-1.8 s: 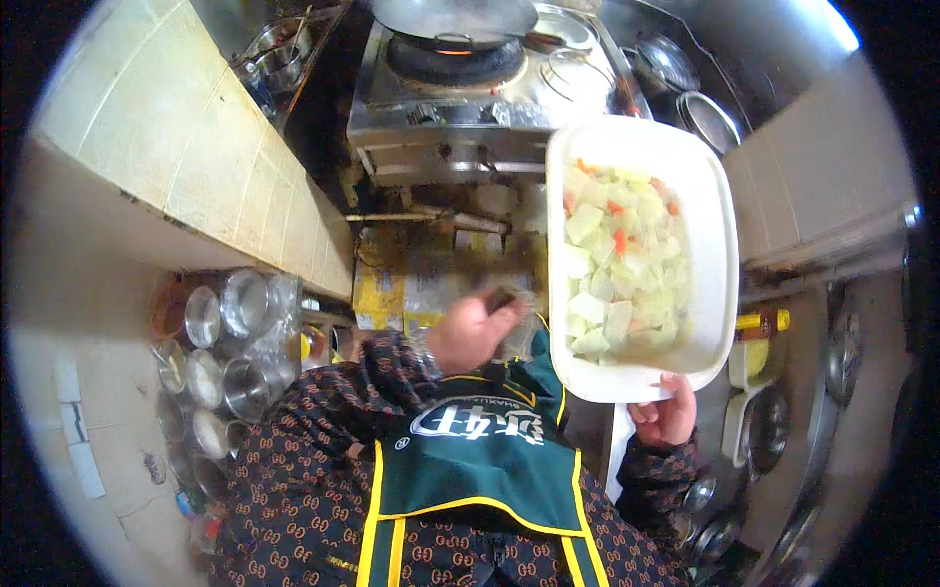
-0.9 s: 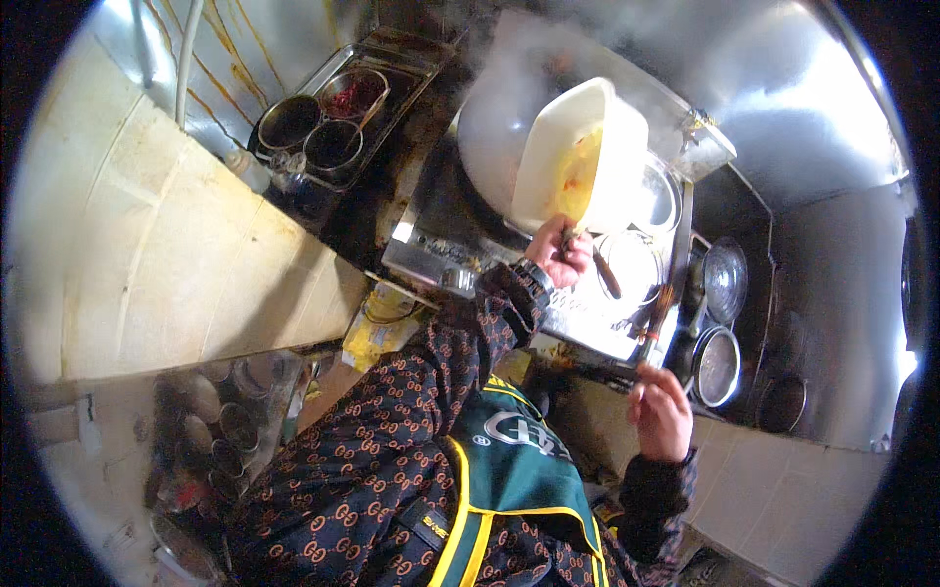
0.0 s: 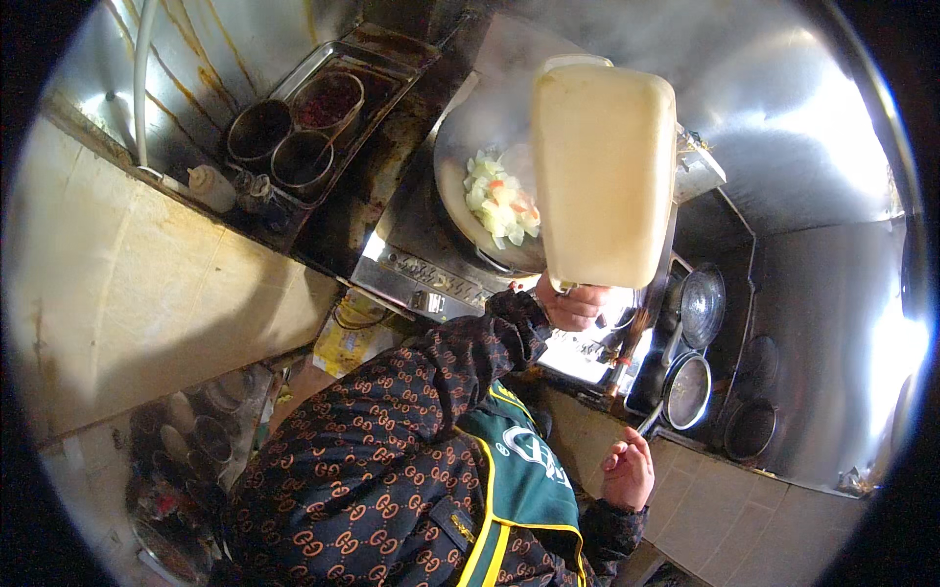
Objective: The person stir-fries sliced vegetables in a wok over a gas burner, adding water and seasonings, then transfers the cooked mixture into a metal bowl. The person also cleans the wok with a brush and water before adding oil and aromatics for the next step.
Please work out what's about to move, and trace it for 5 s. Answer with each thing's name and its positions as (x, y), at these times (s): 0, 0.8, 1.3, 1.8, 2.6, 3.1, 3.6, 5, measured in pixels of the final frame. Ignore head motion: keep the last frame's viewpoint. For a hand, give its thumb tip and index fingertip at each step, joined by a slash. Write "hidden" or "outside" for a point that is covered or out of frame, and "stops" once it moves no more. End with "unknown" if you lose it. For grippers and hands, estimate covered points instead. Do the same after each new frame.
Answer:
white plastic tub: (602, 173) (586, 248) (591, 241) (580, 212) (574, 166) (575, 146) (568, 97) (663, 225)
grey cloth rag: hidden (494, 264) (476, 261) (453, 242) (449, 205) (453, 181) (466, 125) hidden
left hand: (585, 256)/(584, 283) (515, 290)/(511, 279) (500, 294)/(501, 266) (475, 270)/(477, 249) (475, 228)/(465, 216) (474, 195)/(466, 178) (484, 137)/(472, 119) (302, 426)/(291, 428)
right hand: (634, 446)/(630, 430) (597, 302)/(602, 276) (521, 250)/(517, 220) (516, 241)/(510, 233) (488, 217)/(494, 192) (505, 191)/(514, 172) (527, 189)/(524, 185) (658, 254)/(665, 255)

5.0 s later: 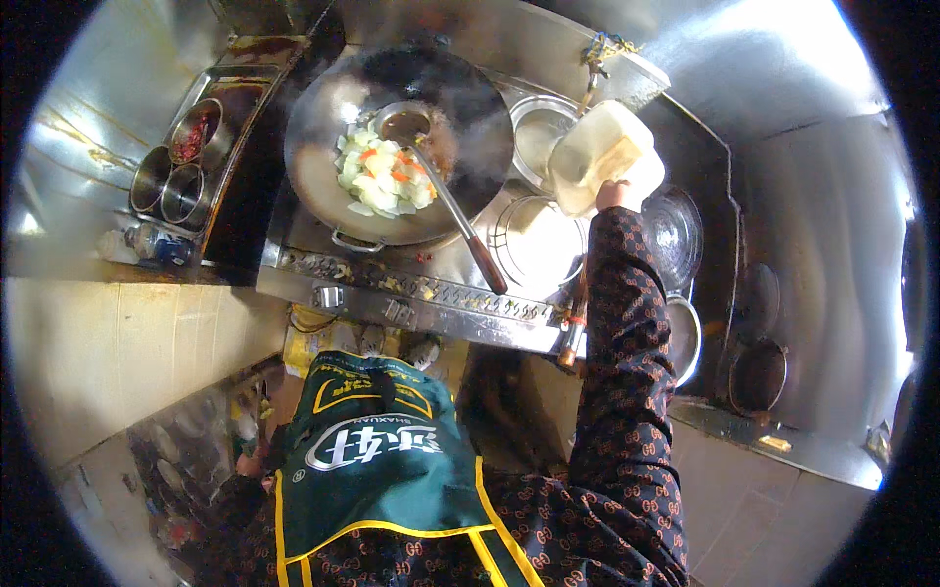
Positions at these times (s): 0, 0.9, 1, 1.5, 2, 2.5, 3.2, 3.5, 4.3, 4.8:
white plastic tub: (602, 156) (594, 252) (615, 281) (619, 284) (644, 323) (645, 572) outside outside hidden hidden
long metal ladle with wooden handle: (445, 198) (445, 198) (445, 198) (445, 198) (445, 198) (445, 198) (445, 198) (445, 198) (445, 198) (420, 168)
left hand: (259, 444)/(254, 447) (277, 360)/(264, 360) (285, 346)/(268, 346) (279, 366)/(268, 365) (290, 320)/(279, 314) (518, 239)/(501, 220) (566, 349)/(549, 329) (542, 343)/(524, 323) (292, 386)/(283, 396) (278, 430)/(276, 437)
right hand: (601, 191)/(612, 191) (620, 338)/(616, 331) (634, 352)/(628, 349) (628, 341)/(629, 352) (625, 395)/(623, 395) outside outside outside (513, 337)/(523, 319) (432, 237)/(432, 237)

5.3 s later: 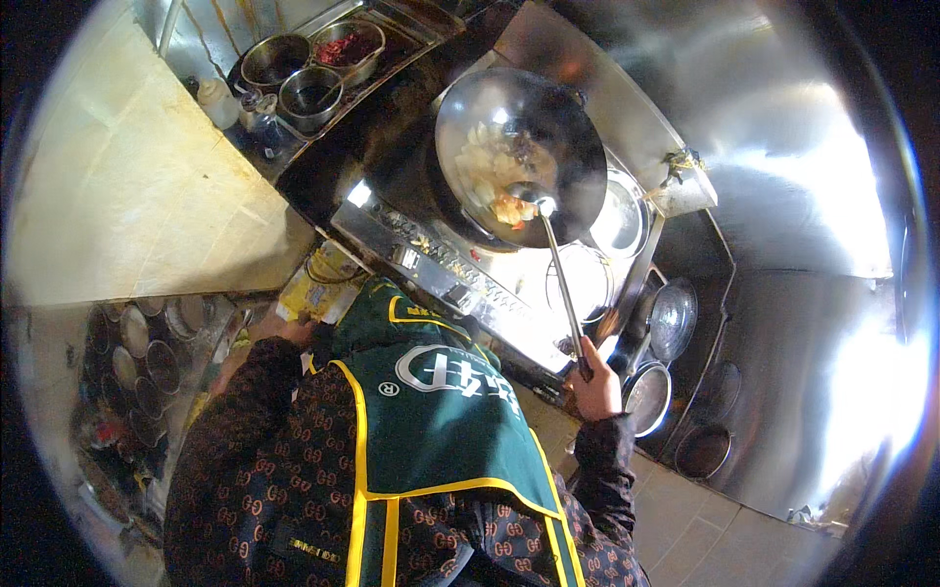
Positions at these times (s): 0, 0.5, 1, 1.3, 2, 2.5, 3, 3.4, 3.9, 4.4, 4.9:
long metal ladle with wooden handle: (558, 271) (576, 214) (533, 248) (582, 276) (562, 239) (542, 244) stops
small steel bowl: hidden hidden (195, 320) (195, 320) (195, 320) (187, 316) (221, 347) (296, 281) (601, 290) (623, 287) (644, 268)
grey cloth rag: hidden hidden hidden hidden (267, 357) (228, 334) (244, 387) (290, 326) (398, 296) hidden hidden
sliced vegetables: (499, 173) (516, 149) (512, 194) (521, 182) hidden hidden hidden (515, 164) stops
left hand: (310, 329)/(301, 330) (306, 347)/(299, 340) (322, 371)/(320, 365) (333, 365)/(328, 363) (255, 355)/(257, 351) (210, 332)/(221, 328) (234, 371)/(238, 379) (295, 311)/(300, 307) (402, 287)/(404, 286) (274, 385)/(264, 389) (273, 399)/(263, 392)
right hand: (578, 370)/(581, 336) (560, 262)/(573, 245) (570, 331)/(569, 298) (611, 349)/(614, 315) (570, 310)/(581, 284) (591, 316)/(608, 291) (535, 320)/(538, 299) (421, 315)/(420, 291) (625, 317)/(626, 331) (626, 295)/(629, 295) (653, 271)/(657, 271)

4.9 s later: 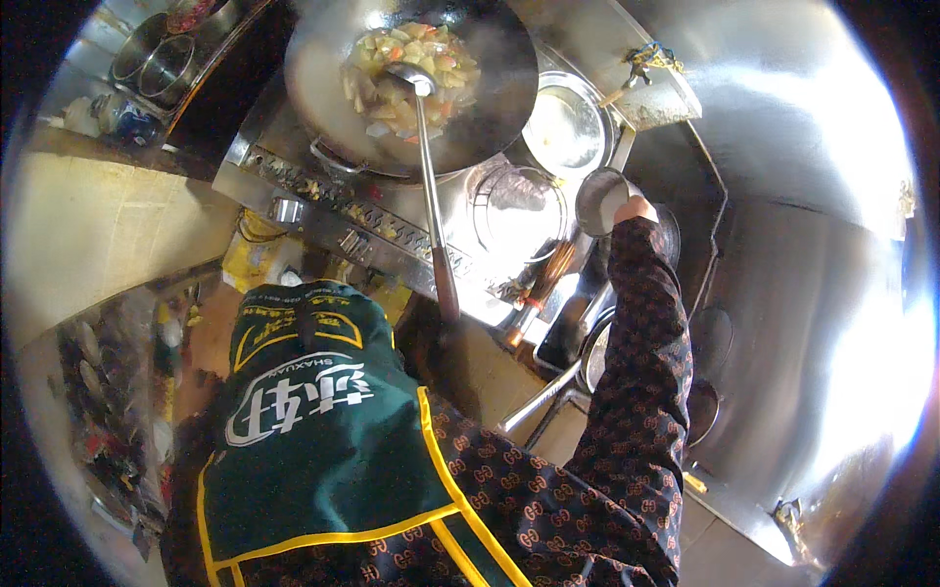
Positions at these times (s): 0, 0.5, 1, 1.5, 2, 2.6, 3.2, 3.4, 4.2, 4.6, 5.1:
long metal ladle with wooden handle: (429, 188) (429, 188) (429, 188) (429, 188) (429, 188) (429, 188) (444, 190) (450, 168) (417, 143) (457, 145) (470, 157)
small steel bowl: (607, 201) (592, 136) (581, 132) (604, 137) (162, 360) (146, 344) (119, 334) stops
grey cloth rag: hidden hidden hidden hidden (224, 332) (189, 347) (191, 344) (224, 365) (235, 360) (238, 350) hidden
left hand: (206, 387)/(198, 380) (210, 432)/(204, 426) (212, 431)/(204, 426) (197, 344)/(193, 342) (231, 324)/(246, 331) (179, 345)/(183, 343) (177, 341)/(186, 339) (224, 359)/(221, 352) (240, 351)/(240, 350) (244, 346)/(246, 350) (266, 358)/(256, 352)
right hand: (620, 203)/(626, 203) (597, 152)/(601, 153) (593, 144)/(595, 150) (625, 177)/(623, 185) (291, 284)/(295, 287) (367, 305)/(372, 296) (481, 285)/(493, 270) (474, 268)/(507, 245) (466, 236)/(462, 193) (484, 239)/(492, 195) (481, 211)/(475, 172)

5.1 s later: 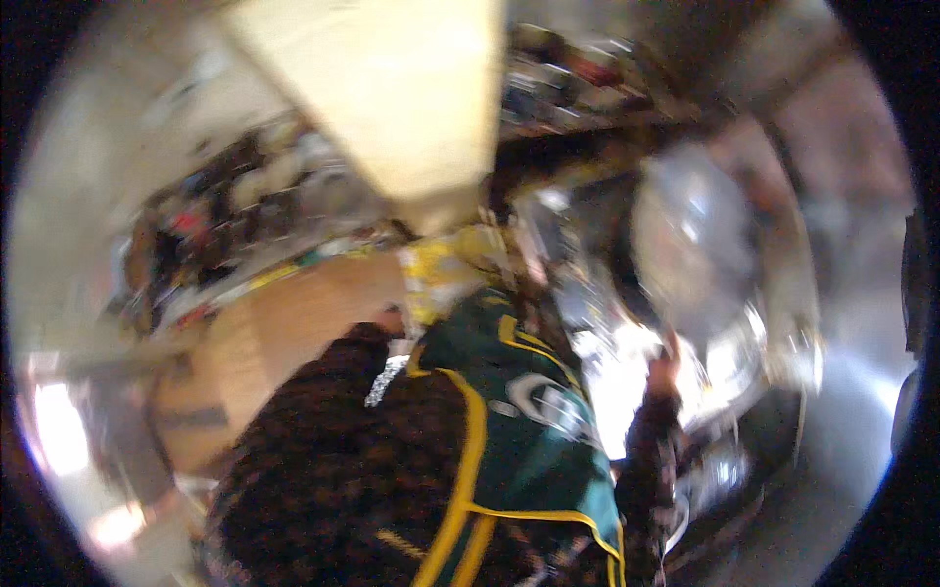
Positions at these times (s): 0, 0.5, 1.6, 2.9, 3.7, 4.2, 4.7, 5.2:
long metal ladle with wooden handle: (676, 316) (711, 330) (715, 318) (719, 296) (694, 349) (684, 334) (676, 339) (674, 337)
left hand: (408, 326)/(402, 315) (414, 335)/(409, 339) (409, 307)/(408, 303) (398, 292)/(391, 292) (402, 283)/(396, 279) (401, 277)/(397, 272) (400, 286)/(393, 279) (408, 286)/(400, 280)
right hand: (655, 354)/(669, 328) (697, 376)/(709, 354) (690, 367)/(701, 354) (688, 326)/(696, 313) (663, 434)/(680, 410) (654, 428)/(668, 404) (647, 428)/(662, 410) (651, 420)/(663, 403)

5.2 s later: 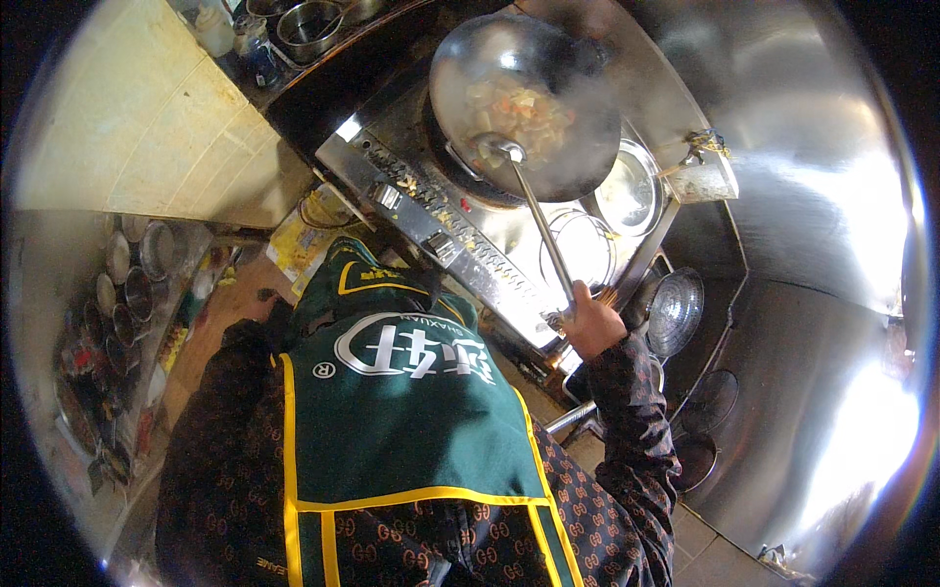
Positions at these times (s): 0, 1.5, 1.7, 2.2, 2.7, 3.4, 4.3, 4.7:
long metal ladle with wooden handle: (539, 220) (578, 247) (578, 265) (585, 223) (542, 193) (527, 157) (590, 176) (292, 256)
grey cloth rag: (270, 296) hidden hidden hidden hidden hidden (300, 272) (308, 211)
sliced vegetables: (517, 120) (531, 125) (522, 122) (502, 104) (493, 93) (515, 138) stops
left hand: (277, 290)/(269, 288) (290, 293)/(284, 288) (285, 273)/(278, 265) (267, 285)/(260, 275) (233, 284)/(226, 279) (244, 317)/(242, 311) (285, 267)/(287, 265) (349, 246)/(341, 257)
right hand: (566, 315)/(573, 289) (609, 350)/(615, 316) (613, 379)/(619, 339) (591, 334)/(605, 298) (537, 262)/(555, 238) (512, 207)/(523, 189) (562, 235)/(561, 235) (310, 362)/(299, 348)

